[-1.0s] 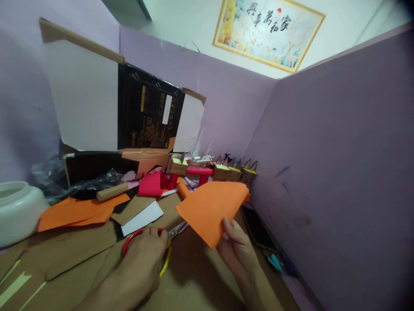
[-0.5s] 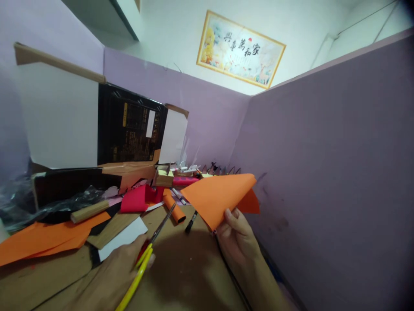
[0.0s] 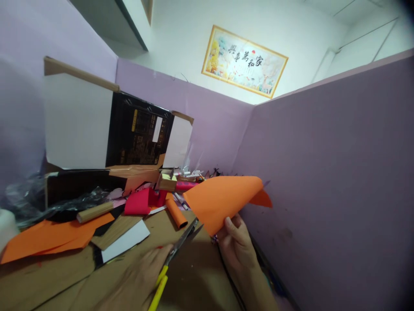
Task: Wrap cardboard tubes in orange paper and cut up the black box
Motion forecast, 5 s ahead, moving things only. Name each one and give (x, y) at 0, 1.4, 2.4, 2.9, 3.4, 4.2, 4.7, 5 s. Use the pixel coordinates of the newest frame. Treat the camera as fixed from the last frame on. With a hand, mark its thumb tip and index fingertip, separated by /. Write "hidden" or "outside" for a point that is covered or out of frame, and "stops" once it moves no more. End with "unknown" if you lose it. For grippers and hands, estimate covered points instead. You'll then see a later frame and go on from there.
yellow and red scissors: (168, 261) (168, 264) (166, 265) (166, 264) (165, 263) (164, 264) (159, 260) (156, 257)
orange paper sheet: (223, 199) (202, 207) (195, 210) (191, 211) (192, 212) (187, 216) (183, 215) (183, 209)
orange-wrapped cardboard tube: hidden hidden hidden hidden hidden hidden (188, 243) (198, 233)
left hand: (157, 284)/(176, 245) (152, 287)/(172, 249) (161, 286)/(177, 255) (155, 281)/(171, 267) (157, 283)/(176, 252) (157, 282)/(174, 245) (159, 275)/(169, 270) (159, 269)/(173, 257)
right hand: (226, 217)/(226, 203) (208, 231)/(209, 215) (199, 239)/(200, 218) (194, 243)/(196, 219) (190, 247)/(190, 224) (187, 249)/(187, 228) (193, 241)/(188, 222) (202, 232)/(197, 218)

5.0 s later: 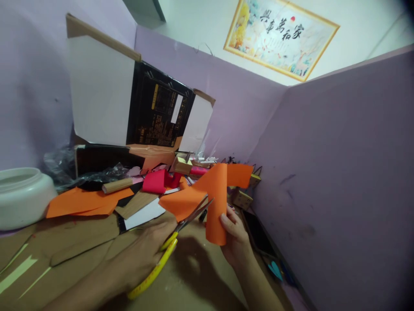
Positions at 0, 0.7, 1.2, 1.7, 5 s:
orange paper sheet: (202, 192) (213, 180) (223, 176) (214, 182) (195, 194)
orange-wrapped cardboard tube: (217, 216) (225, 216) (224, 217) (223, 216) (217, 227)
left hand: (179, 243)/(191, 234) (176, 245)/(191, 227) (175, 248)/(189, 232) (175, 248)/(191, 235) (171, 244)/(181, 237)
right hand: (221, 215)/(215, 201) (224, 210)/(216, 205) (223, 210)/(216, 208) (223, 210)/(216, 214) (209, 224)/(204, 206)

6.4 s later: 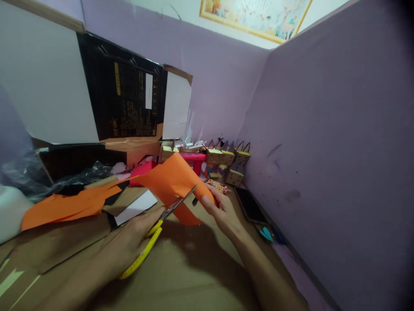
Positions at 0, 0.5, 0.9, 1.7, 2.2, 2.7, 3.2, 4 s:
yellow and red scissors: (160, 220) (160, 221) (161, 221) (161, 221) (162, 222) (162, 222) (161, 222) (165, 246)
orange paper sheet: (171, 179) (172, 180) (174, 180) (171, 182) (170, 185) (172, 184) (168, 185) (169, 206)
orange-wrapped cardboard tube: (204, 195) (203, 195) (204, 196) (203, 198) (204, 196) (205, 197) (202, 196) (217, 214)
left hand: (157, 231)/(171, 213) (157, 229)/(173, 211) (157, 230)/(173, 215) (156, 231)/(174, 215) (158, 234)/(173, 220) (159, 231)/(170, 228) (161, 235)/(168, 232) (153, 260)/(163, 251)
right hand: (201, 198)/(197, 186) (199, 200)/(197, 185) (196, 203)/(198, 186) (197, 202)/(199, 185) (204, 198)/(201, 186) (206, 198)/(202, 186) (205, 198)/(201, 187) (215, 222)/(215, 210)

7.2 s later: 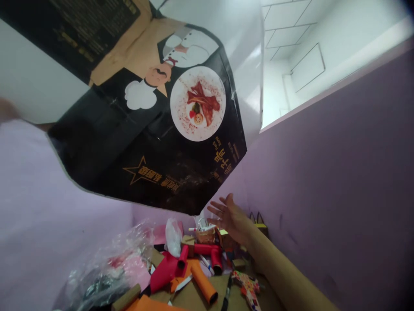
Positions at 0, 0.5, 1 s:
right hand: (226, 189)/(216, 195) (299, 115)/(237, 138) (344, 137)/(280, 150)

